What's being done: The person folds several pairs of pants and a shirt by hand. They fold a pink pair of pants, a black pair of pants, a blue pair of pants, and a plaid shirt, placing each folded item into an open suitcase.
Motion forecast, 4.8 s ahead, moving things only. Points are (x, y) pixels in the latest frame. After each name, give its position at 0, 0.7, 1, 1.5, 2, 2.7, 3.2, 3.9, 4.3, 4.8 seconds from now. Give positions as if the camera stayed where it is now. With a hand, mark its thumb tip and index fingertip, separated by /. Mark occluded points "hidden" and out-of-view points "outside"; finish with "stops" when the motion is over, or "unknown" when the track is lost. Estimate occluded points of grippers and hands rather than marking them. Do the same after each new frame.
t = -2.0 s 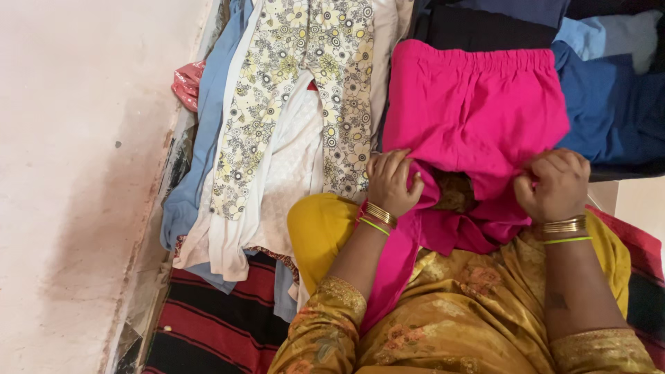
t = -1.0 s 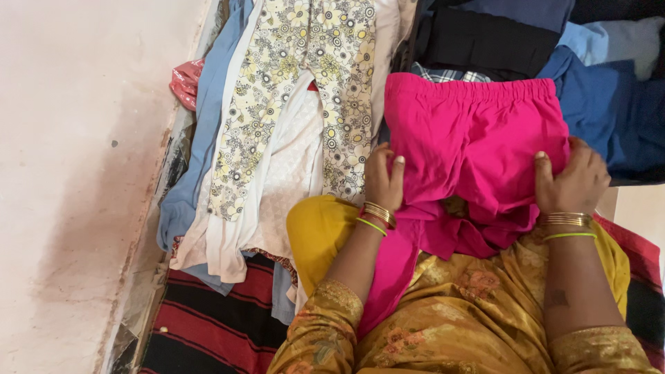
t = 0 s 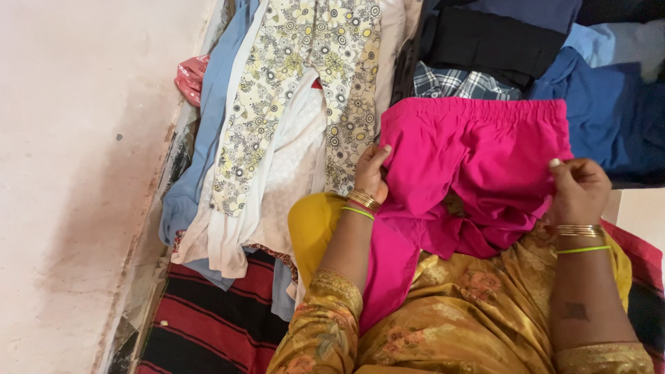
pink leggings: (465, 171) (457, 185) (450, 191) (446, 214) (441, 222) (375, 205) (277, 190) (311, 163) (308, 42) (302, 58)
left hand: (391, 145)/(384, 151) (406, 168)/(408, 159) (396, 179)/(400, 173) (406, 247)/(404, 240) (411, 256)/(410, 249) (253, 208)/(248, 194) (134, 215)/(130, 198) (230, 108)/(223, 105) outside (328, 167)/(324, 170)
right hand: (554, 163)/(558, 171) (520, 190)/(526, 186) (518, 195)/(514, 180) (505, 201)/(522, 186) (496, 236)/(495, 220) (451, 219)/(438, 210) (380, 181)/(368, 173) (424, 122)/(420, 118) outside (375, 192)/(380, 179)

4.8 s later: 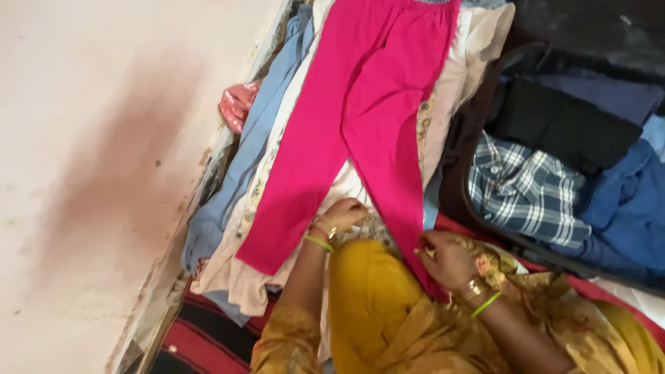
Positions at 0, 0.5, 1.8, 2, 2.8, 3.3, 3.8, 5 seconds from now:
pink leggings: (364, 104) (359, 127) (372, 161) (380, 155) (372, 146) stops
left hand: (368, 210)/(362, 211) (397, 207)/(393, 205) (367, 324)/(369, 289) (368, 330)/(369, 305) (305, 277)/(307, 266) (273, 249)/(262, 247) (247, 258)/(245, 250) (289, 258)/(286, 255)
right hand: (417, 249)/(423, 234) (427, 272)/(426, 270) (411, 204)/(390, 203) (437, 188)/(432, 186) (412, 276)/(410, 264) (409, 282)/(413, 271) (410, 280)/(411, 268) (407, 290)/(409, 296)

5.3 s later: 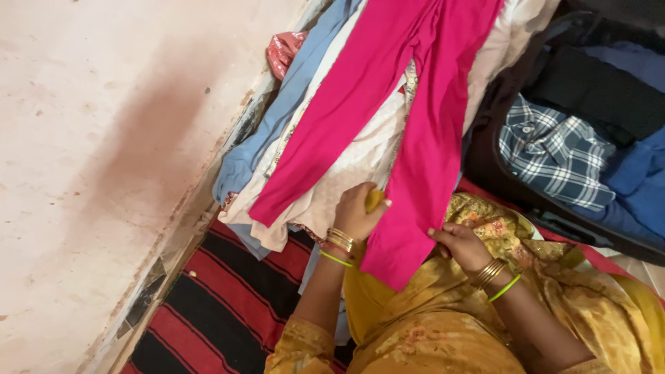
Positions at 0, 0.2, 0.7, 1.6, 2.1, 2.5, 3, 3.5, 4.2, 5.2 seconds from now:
pink leggings: (400, 93) (399, 91) (397, 89) (392, 76) (392, 70) (391, 71) (392, 69) (393, 71) (396, 63) (391, 87)
left hand: (389, 205)/(376, 187) (399, 210)/(388, 195) (388, 208)/(387, 196) (393, 210)/(391, 188) (403, 229)/(396, 218) (399, 229)/(396, 217) (401, 228)/(396, 216) (403, 227)/(398, 215) (403, 226)/(398, 213) (393, 213)/(383, 187)
right hand: (429, 233)/(431, 246) (422, 243)/(423, 254) (433, 194)/(429, 191) (449, 87)/(467, 83) (454, 71)/(459, 70) (467, 65)/(465, 62) (456, 75)/(458, 64) (476, 65)/(481, 61) (397, 163)/(411, 155) (417, 223)/(418, 218)

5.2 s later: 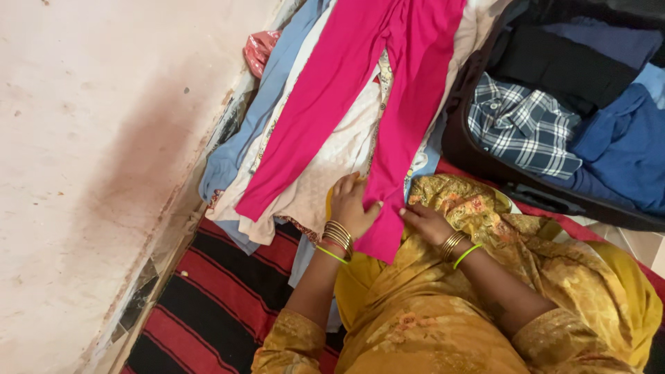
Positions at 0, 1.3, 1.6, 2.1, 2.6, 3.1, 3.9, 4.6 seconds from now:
pink leggings: (369, 78) (373, 79) (374, 76) (375, 66) stops
left hand: (378, 204)/(366, 178) (364, 223)/(346, 199) (422, 209)/(404, 177) (400, 219)/(391, 194) (437, 215)/(421, 188) (497, 186)/(496, 150) (480, 181)/(494, 156) (478, 196)/(499, 157)
right hand: (403, 212)/(404, 207) (391, 277)/(389, 275) (419, 276)/(418, 266) (441, 239)/(441, 233) (541, 182)/(545, 184) (539, 182)/(544, 184) (540, 181)/(544, 185) (534, 176)/(545, 163)

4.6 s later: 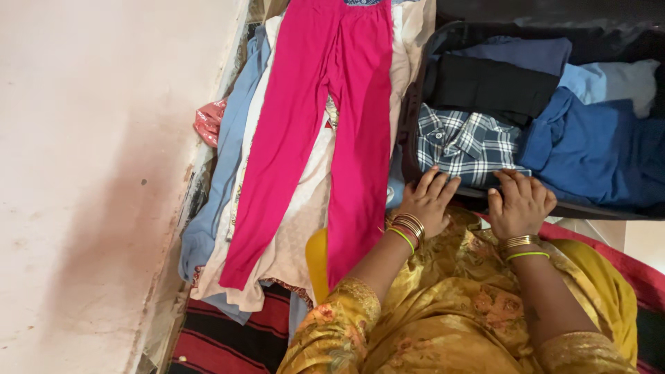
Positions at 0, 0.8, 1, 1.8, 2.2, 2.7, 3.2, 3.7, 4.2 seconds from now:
black pants: (494, 89) (494, 89) (494, 89) (500, 94) (492, 94) (504, 111) (501, 114) (501, 109) (503, 108)
left hand: (447, 216)/(456, 177) (445, 210)/(455, 179) (443, 201)/(454, 176) (450, 205)/(454, 180) (448, 200)/(452, 179) stops
right hand: (491, 189)/(498, 175) (488, 190)/(498, 175) (485, 165)/(499, 161) (458, 121)/(468, 81) (474, 109)/(478, 79) (491, 138)/(487, 108) (473, 155)/(490, 124) (492, 148)/(543, 117) (503, 151)/(531, 123)

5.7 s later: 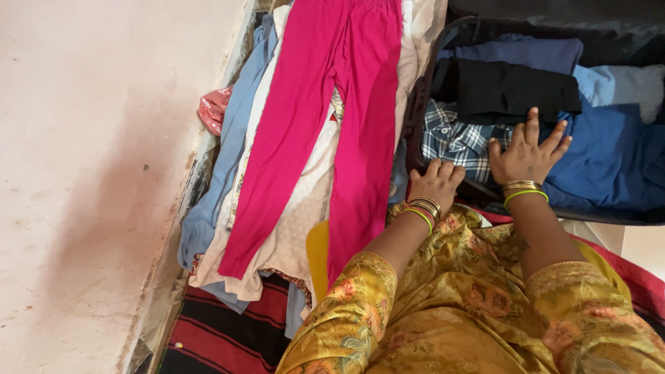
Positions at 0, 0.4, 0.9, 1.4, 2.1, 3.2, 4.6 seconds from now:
black pants: (516, 93) (517, 92) (514, 120) (487, 191) (479, 199) (533, 235) (543, 273)
left hand: (454, 189)/(459, 171) (454, 188)/(459, 169) (454, 190)/(458, 172) (454, 196)/(459, 179) (439, 207)/(442, 187) (421, 206)/(419, 186) (399, 204)/(392, 184)
right hand: (496, 144)/(522, 130) (496, 144)/(523, 130) (503, 183)/(533, 162) (464, 306)/(479, 283) (473, 300)/(465, 263) (591, 254)/(573, 228) (601, 305)/(595, 298)

